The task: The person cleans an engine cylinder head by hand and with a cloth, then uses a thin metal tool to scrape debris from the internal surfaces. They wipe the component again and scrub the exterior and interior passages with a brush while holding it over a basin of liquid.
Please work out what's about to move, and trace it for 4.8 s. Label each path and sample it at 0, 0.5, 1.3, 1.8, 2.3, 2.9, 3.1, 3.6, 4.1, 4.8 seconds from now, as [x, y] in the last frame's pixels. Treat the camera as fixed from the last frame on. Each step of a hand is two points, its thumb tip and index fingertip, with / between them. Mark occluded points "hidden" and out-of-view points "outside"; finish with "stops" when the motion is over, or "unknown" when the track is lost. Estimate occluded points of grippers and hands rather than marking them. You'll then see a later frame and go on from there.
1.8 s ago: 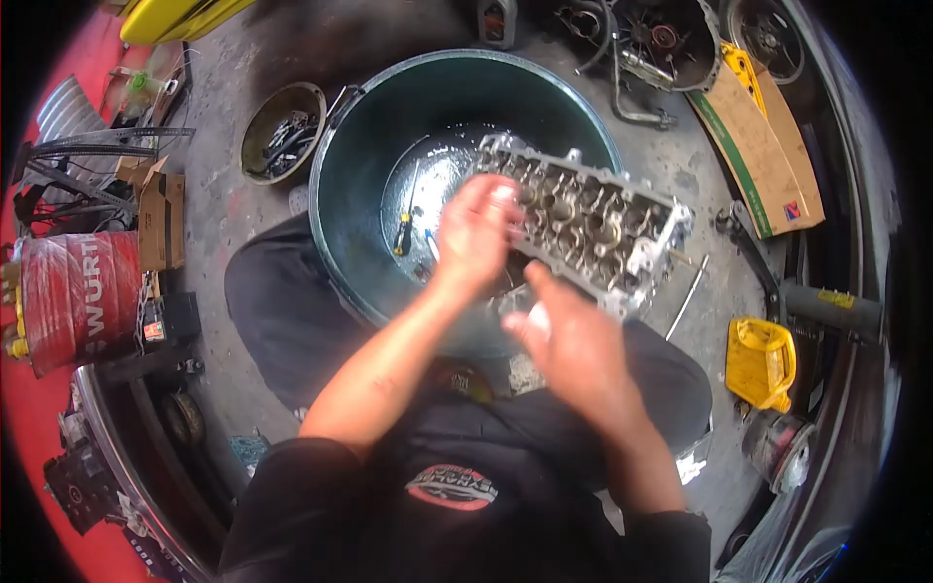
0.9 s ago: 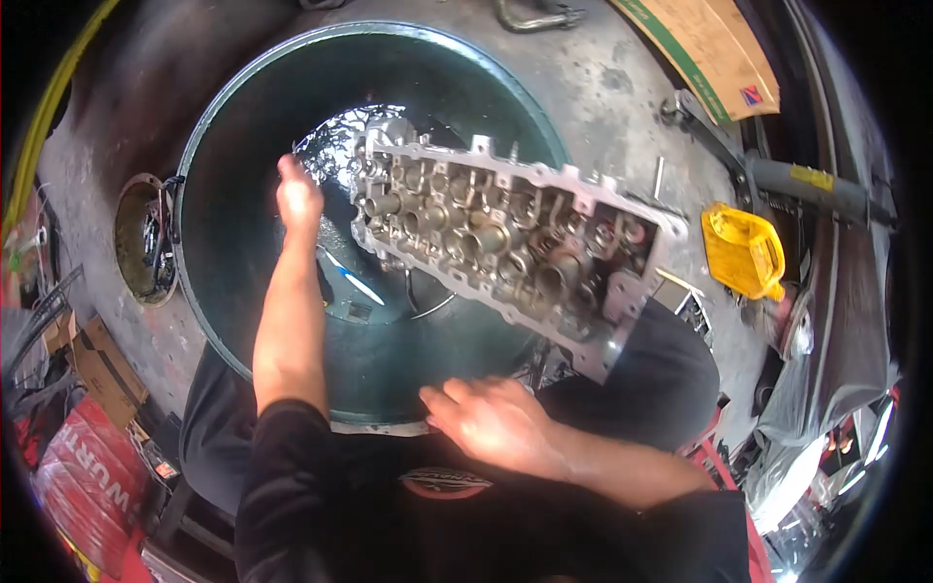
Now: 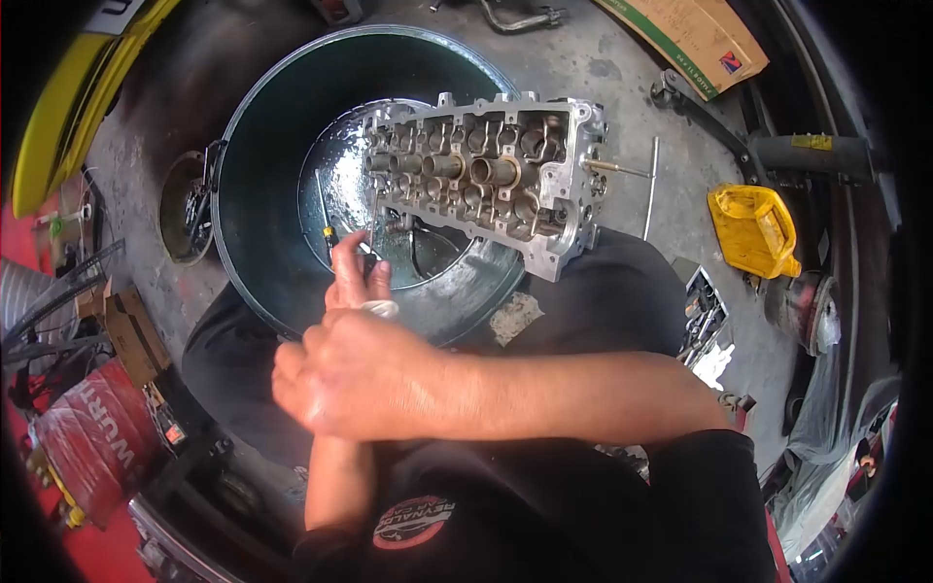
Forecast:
green-handled thin screwdriver: [366, 262] [537, 209] [558, 184] [548, 208] [552, 211] [546, 198] [544, 194] [539, 182] [544, 187] [540, 207]
small white cloth: [379, 309] [361, 273] [403, 251] [440, 233] [435, 242] [461, 235] [447, 235] [467, 216] [461, 231] [454, 249]
left hand: [382, 263]/[368, 234] [503, 240]/[526, 214] [530, 195]/[546, 184] [504, 237]/[534, 209] [509, 273]/[544, 222] [517, 223]/[548, 195] [511, 230]/[545, 196] [530, 196]/[539, 189] [533, 196]/[531, 198] [509, 243]/[527, 210]
right hand: [314, 385]/[317, 372] [284, 376]/[294, 363] [281, 333]/[322, 289] [336, 417]/[315, 370] [332, 409]/[334, 379] [332, 424]/[335, 388] [321, 428]/[333, 394] [347, 427]/[350, 377] [381, 433]/[376, 392] [343, 415]/[348, 386]

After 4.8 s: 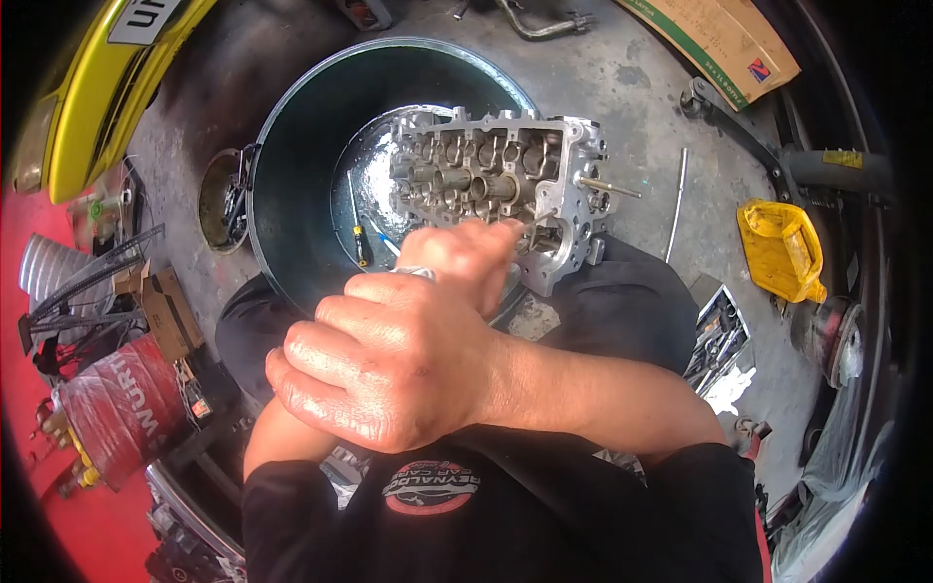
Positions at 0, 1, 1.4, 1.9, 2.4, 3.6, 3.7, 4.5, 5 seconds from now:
green-handled thin screwdriver: [526, 226] [528, 207] [519, 214] [518, 233] [518, 232] [523, 244] [515, 256] [514, 255] [462, 258]
small white cloth: [414, 273] hidden hidden hidden hidden hidden hidden [566, 217] [579, 233]
left hand: [496, 259]/[513, 229] [515, 216]/[518, 215] [512, 230]/[512, 216] [504, 270]/[518, 234] [500, 255]/[507, 233] [517, 269]/[520, 249] [520, 270]/[523, 250] [515, 269]/[521, 244] [449, 275]/[449, 247]
right hand: [314, 397]/[319, 375] [319, 394]/[321, 375] [313, 383]/[323, 361] [321, 382]/[328, 365] [323, 383]/[320, 366] [466, 299]/[459, 278] [523, 253]/[517, 232] [556, 222]/[553, 207] [557, 240]/[556, 235]

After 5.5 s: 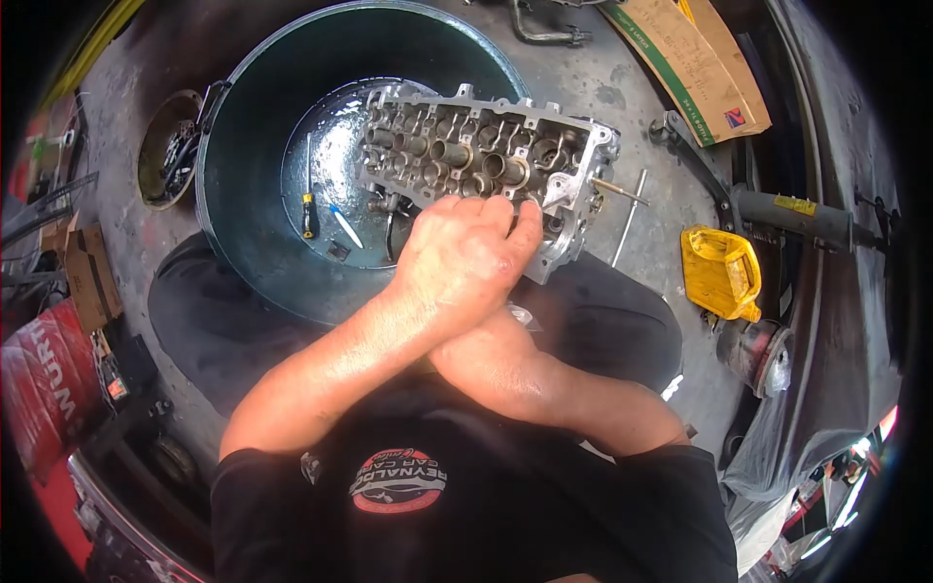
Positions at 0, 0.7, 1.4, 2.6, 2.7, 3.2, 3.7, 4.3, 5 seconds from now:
small white cloth: [519, 315] [503, 317] [504, 327] [503, 324] [504, 323] [503, 321] [596, 220] [599, 223] [603, 227]
left hand: [506, 247]/[534, 214] [533, 232]/[535, 212] [540, 196]/[548, 194] [509, 228]/[527, 210] [510, 223]/[528, 207] [541, 201]/[536, 206] [527, 205]/[528, 199] [530, 199]/[525, 202] [477, 233]/[473, 205]
right hand: [429, 331]/[414, 312] [442, 355]/[432, 337] [446, 359]/[431, 334] [438, 354]/[429, 338] [440, 355]/[430, 338] [440, 355]/[425, 334] [579, 225]/[584, 210] [566, 209]/[568, 203] [567, 224]/[567, 221]

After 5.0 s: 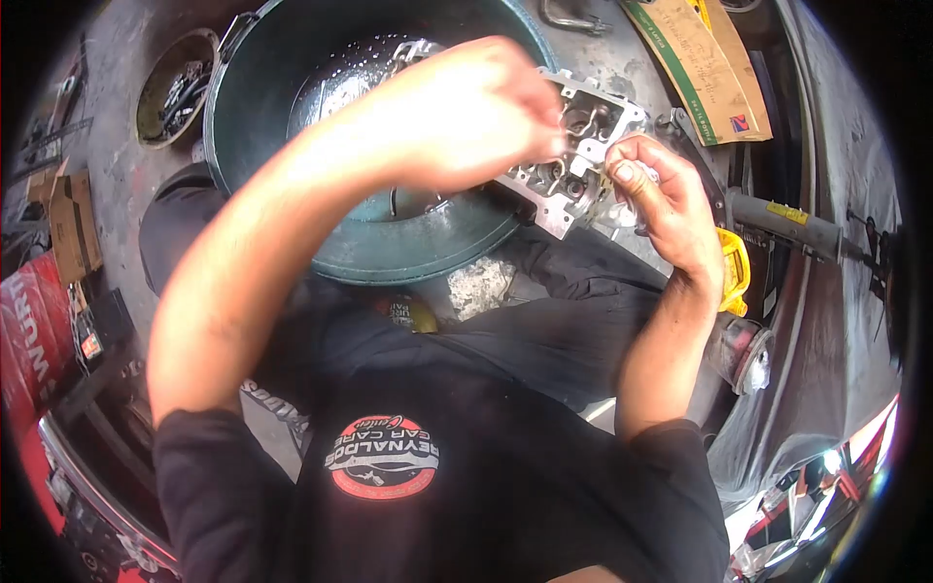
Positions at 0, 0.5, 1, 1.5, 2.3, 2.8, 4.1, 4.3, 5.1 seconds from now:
green-handled thin screwdriver: hidden [587, 166] [571, 158] [556, 151] hidden hidden [585, 156] [581, 159] [564, 169]
small white cloth: [646, 175] [630, 183] [635, 189] [635, 182] [639, 184] [639, 182] [641, 183] [641, 183] [627, 180]
left hand: [555, 146]/[542, 128] [558, 176]/[563, 168] [572, 159]/[574, 154] [546, 155]/[545, 149] [566, 169]/[563, 167] [584, 145]/[578, 149] [579, 155]/[566, 156] [580, 151]/[567, 155] [562, 175]/[557, 170]

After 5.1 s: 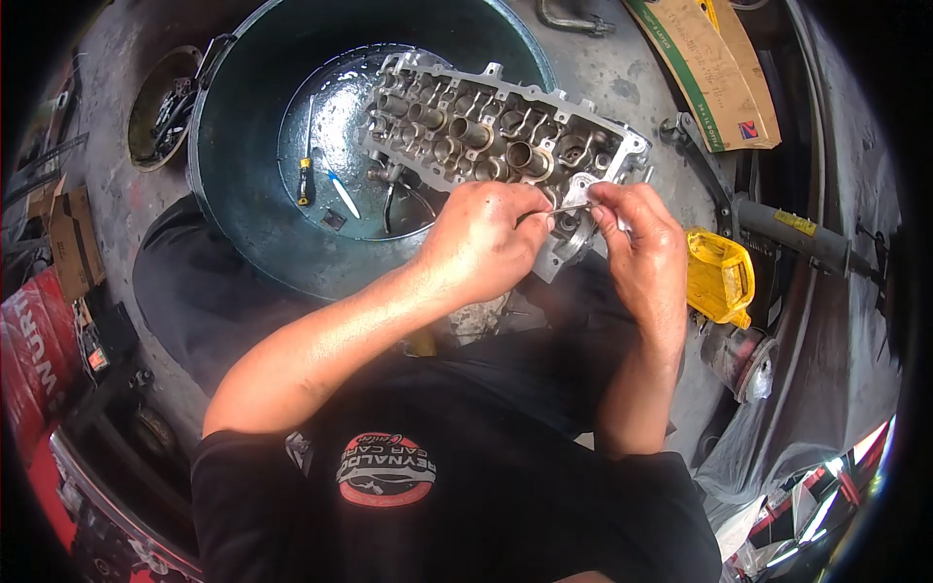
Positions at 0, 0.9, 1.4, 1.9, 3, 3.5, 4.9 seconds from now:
green-handled thin screwdriver: [551, 213] [546, 207] [529, 203] [547, 202] [560, 172] [548, 199] [540, 173]
small white cloth: [621, 223] [726, 225] [662, 173] [662, 163] stops
left hand: [548, 222]/[545, 213] [524, 233]/[537, 201] [528, 219]/[525, 190] [559, 216]/[553, 185] [587, 160]/[575, 164] [576, 189]/[566, 180] [570, 160]/[556, 160]
right hand: [602, 211]/[603, 200] [703, 203]/[725, 173] [639, 168]/[644, 136] [642, 155]/[646, 129] stops

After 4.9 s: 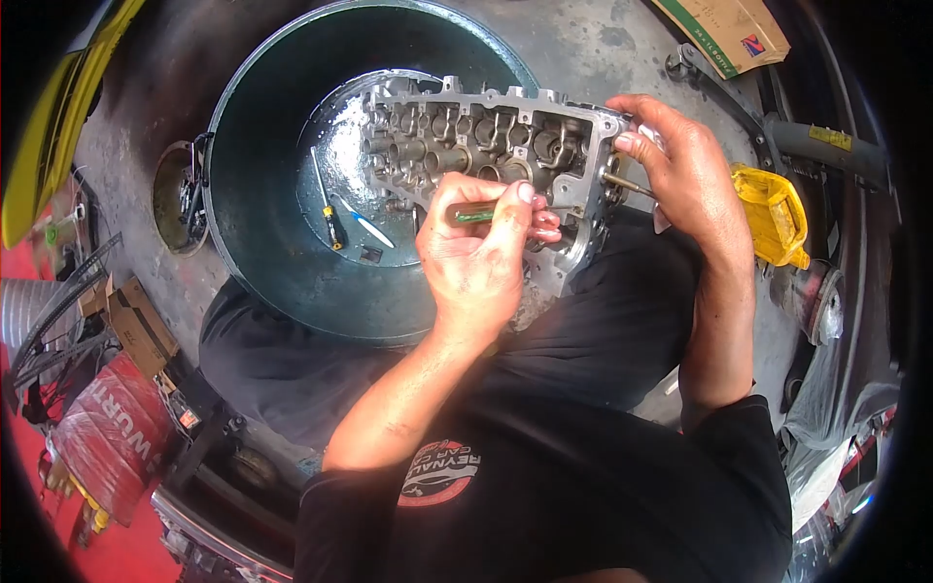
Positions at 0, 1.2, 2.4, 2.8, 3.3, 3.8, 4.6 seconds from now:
green-handled thin screwdriver: [493, 214] [483, 200] [485, 217] [509, 255] [510, 255] [537, 231] [492, 207]
small white cloth: [649, 140] [652, 140] hidden hidden [725, 141] hidden hidden
left hand: [521, 189]/[507, 193] [512, 176]/[499, 190] [505, 193]/[498, 199] [533, 243]/[519, 231] [537, 247]/[525, 229] [568, 216]/[560, 205] [525, 179]/[512, 198]
right hand: [623, 138]/[619, 109] [626, 138]/[623, 106] [598, 225]/[588, 202] [592, 215]/[587, 210] [706, 112]/[716, 76] [633, 130]/[621, 111] [633, 128]/[622, 111]

